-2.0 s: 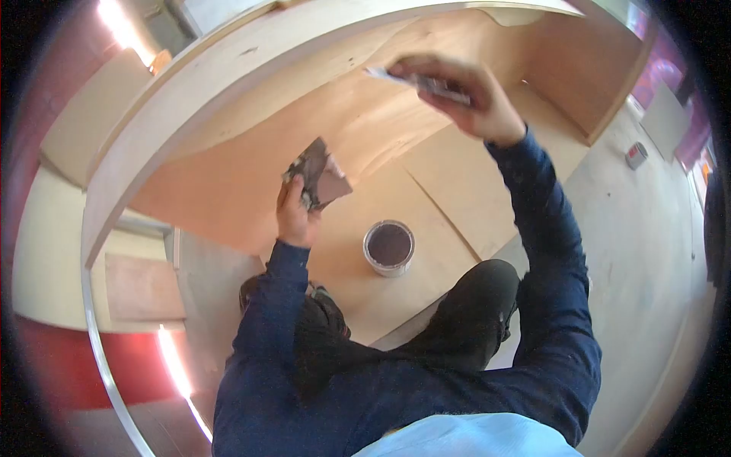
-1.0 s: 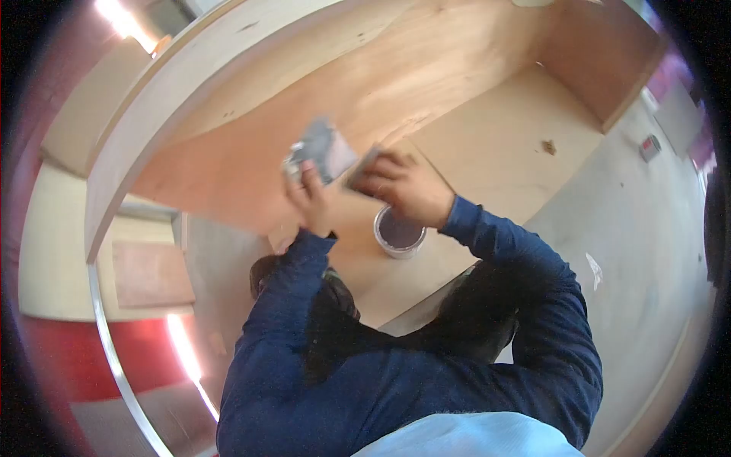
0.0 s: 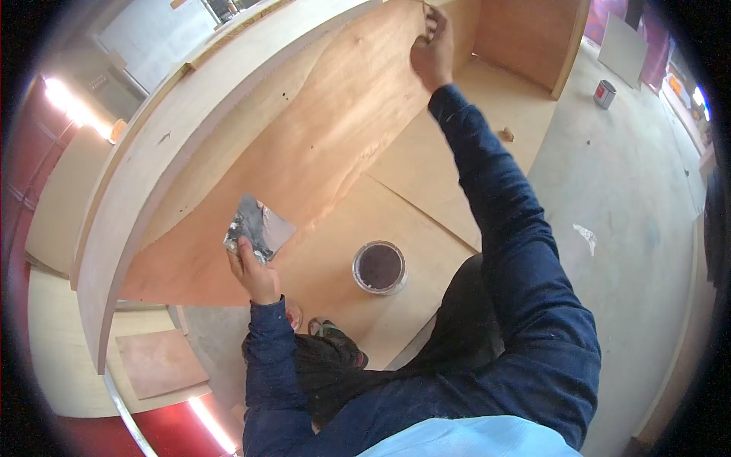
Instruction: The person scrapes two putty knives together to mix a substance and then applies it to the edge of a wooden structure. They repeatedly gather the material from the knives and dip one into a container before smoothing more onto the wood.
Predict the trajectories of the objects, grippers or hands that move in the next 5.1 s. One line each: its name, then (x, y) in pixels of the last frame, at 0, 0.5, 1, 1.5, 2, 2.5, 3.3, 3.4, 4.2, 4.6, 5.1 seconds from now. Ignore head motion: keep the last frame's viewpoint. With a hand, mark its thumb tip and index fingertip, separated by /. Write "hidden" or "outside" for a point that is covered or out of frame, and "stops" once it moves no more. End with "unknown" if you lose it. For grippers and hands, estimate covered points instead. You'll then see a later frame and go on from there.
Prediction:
metal putty knife: (427, 21) (420, 14) (396, 18) (420, 10) (401, 18) (432, 8) (393, 21) (433, 11) (430, 14) (403, 24) (410, 14)
left hand: (240, 239)/(238, 226) (243, 241)/(240, 228) (244, 241)/(243, 229) (242, 244)/(240, 232) (245, 240)/(245, 230) (243, 242)/(242, 231) (249, 239)/(249, 228) (249, 239)/(248, 228) (248, 242)/(245, 229) (249, 241)/(246, 228) (254, 244)/(249, 231)
right hand: (424, 35)/(429, 11) (417, 12)/outside (405, 15)/outside (420, 13)/outside (401, 31)/(402, 6) outside (413, 19)/(404, 5) (428, 14)/(423, 1) (420, 21)/(417, 1) (414, 17)/outside (416, 15)/(404, 1)

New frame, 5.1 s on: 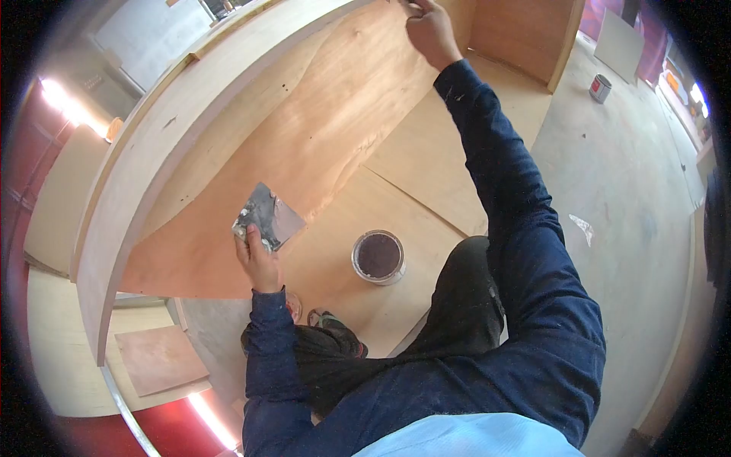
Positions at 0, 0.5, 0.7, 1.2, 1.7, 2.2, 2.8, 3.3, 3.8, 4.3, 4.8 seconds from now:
metal putty knife: (267, 217) (295, 203) (298, 204) (302, 201) (264, 200) (260, 207) (261, 210) (263, 209) stops
metal putty knife: (409, 7) (316, 210) (335, 189) (333, 182) (416, 63) hidden hidden hidden hidden hidden (437, 4)
left hand: (255, 231)/(250, 219) (285, 212)/(294, 199) (279, 210)/(285, 193) (293, 210)/(291, 203) (247, 207)/(238, 198) (244, 215)/(235, 205) (249, 222)/(237, 210) (250, 219)/(241, 208) stops
right hand: (414, 8)/outside (345, 214)/(314, 210) (360, 199)/(336, 194) (358, 195)/(329, 190) (411, 80)/(409, 55) (431, 2)/outside outside outside outside outside outside

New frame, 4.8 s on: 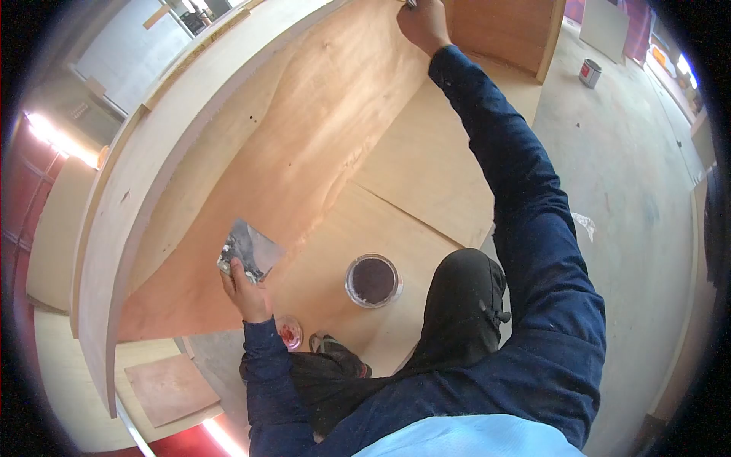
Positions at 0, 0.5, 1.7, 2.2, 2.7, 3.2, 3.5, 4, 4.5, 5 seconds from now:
metal putty knife: (249, 251) (249, 252) (252, 245) (251, 245) (254, 240) (253, 245) (258, 239) (257, 239) (249, 246) (257, 242)
left hand: (236, 262)/(227, 249) (235, 263)/(228, 251) (236, 255)/(230, 243) (235, 252)/(231, 241) (239, 247)/(234, 235) (238, 251)/(235, 239) (244, 247)/(239, 236) (241, 246)/(237, 234) (236, 250)/(230, 238) (241, 248)/(236, 235)

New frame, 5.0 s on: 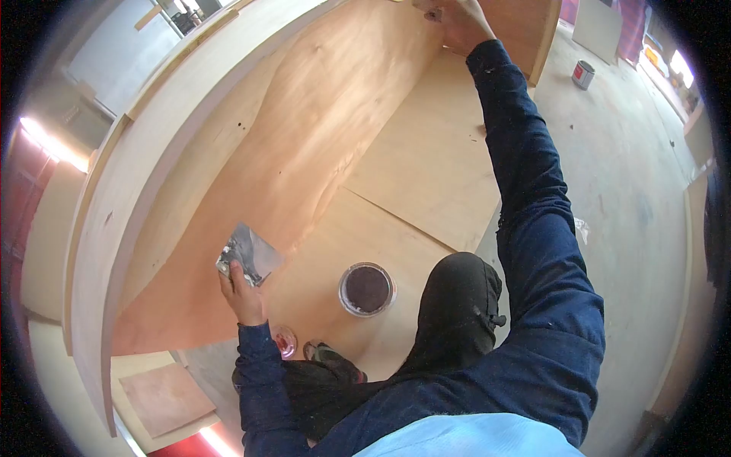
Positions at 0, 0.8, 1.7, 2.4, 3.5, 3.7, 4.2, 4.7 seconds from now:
metal putty knife: (248, 255) (311, 262) (384, 278) (351, 272) (360, 266) (363, 265) (379, 273) (389, 289)
metal putty knife: hidden (359, 215) (429, 266) (405, 292) (406, 284) (409, 283) (415, 285) (428, 285)
left hand: (232, 262)/(227, 248) (292, 274)/(292, 257) (375, 284)/(365, 269) (342, 289)/(341, 279) (352, 275)/(343, 271) (356, 275)/(347, 272) (374, 281)/(368, 278) (382, 293)/(378, 288)
right hand: outside (391, 200)/(359, 188) (435, 280)/(425, 269) (426, 318)/(397, 305) (420, 310)/(392, 294) (420, 308)/(394, 292) (425, 304)/(405, 290) (439, 302)/(414, 287)

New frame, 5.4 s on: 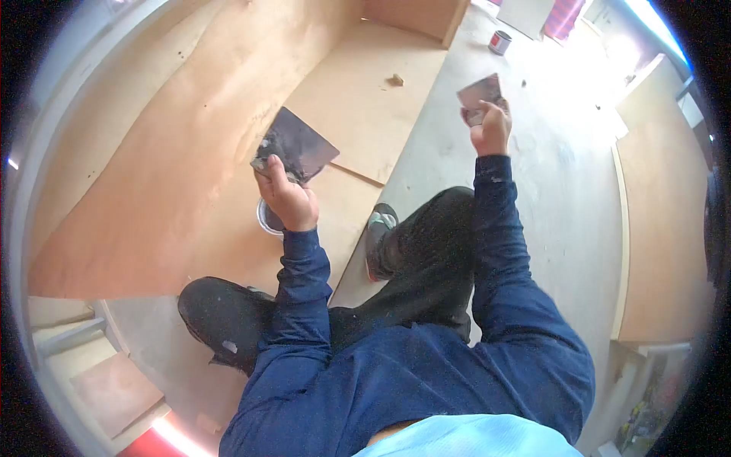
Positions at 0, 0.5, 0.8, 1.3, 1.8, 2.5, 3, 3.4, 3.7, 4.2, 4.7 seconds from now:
metal putty knife: (294, 146) (304, 147) (306, 158) (295, 164) (256, 159) (283, 166) (256, 160) (270, 158) (280, 159) (251, 167) (280, 189)
metal putty knife: (481, 98) (354, 104) (320, 124) (329, 154) (334, 143) (315, 144) (299, 171) (303, 165) (316, 132) (292, 173) (307, 168)
left hand: (286, 158)/(272, 146) (309, 157)/(294, 146) (313, 171)/(304, 162) (297, 169)/(281, 168) (258, 163)/(245, 163) (280, 169)/(275, 166) (251, 170)/(256, 163) (267, 169)/(276, 165) (272, 170)/(274, 163) (244, 176)/(245, 168) (284, 185)/(282, 176)
right hand: (481, 100)/(486, 87) (384, 94)/(365, 84) (341, 126)/(329, 122) (329, 161)/(317, 152) (350, 163)/(331, 145) (325, 164)/(298, 146) (312, 195)/(285, 179) (317, 187)/(290, 170) (329, 149)/(308, 127) (309, 196)/(282, 180) (326, 176)/(299, 160)

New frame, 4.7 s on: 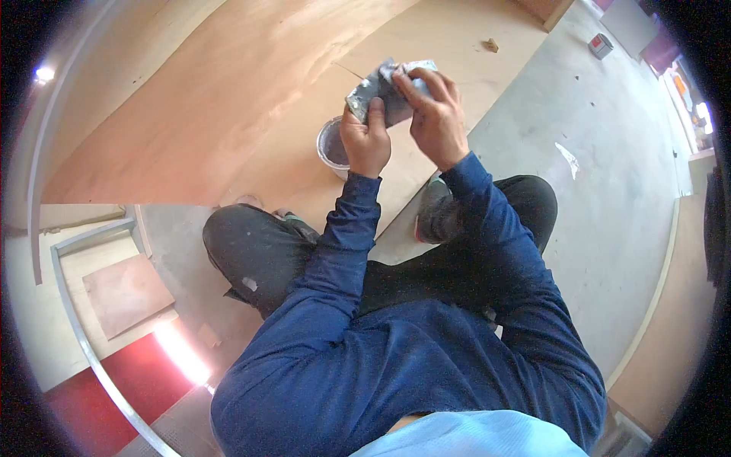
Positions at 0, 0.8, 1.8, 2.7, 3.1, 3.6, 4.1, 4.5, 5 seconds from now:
metal putty knife: (375, 95) (360, 61) (360, 60) (388, 74) (394, 72) (420, 75) (395, 78) (396, 82) (379, 71)
metal putty knife: (413, 79) (407, 80) (348, 97) (443, 79) (441, 82) (478, 58) (440, 69) (439, 99) (427, 84)
left hand: (381, 90)/(380, 82) (351, 66)/(351, 62) (355, 90)/(363, 86) (385, 72)/(379, 66) (405, 77)/(397, 66) (419, 73)/(415, 69) (407, 79)/(402, 76) (397, 81)/(395, 81) (388, 72)/(388, 69)
right hand: (431, 96)/(407, 67) (418, 110)/(390, 80) (374, 143)/(333, 107) (457, 64)/(449, 59) (446, 71)/(444, 72) (483, 59)/(481, 58) (443, 76)/(435, 76) (433, 102)/(426, 101) (426, 86)/(421, 78)

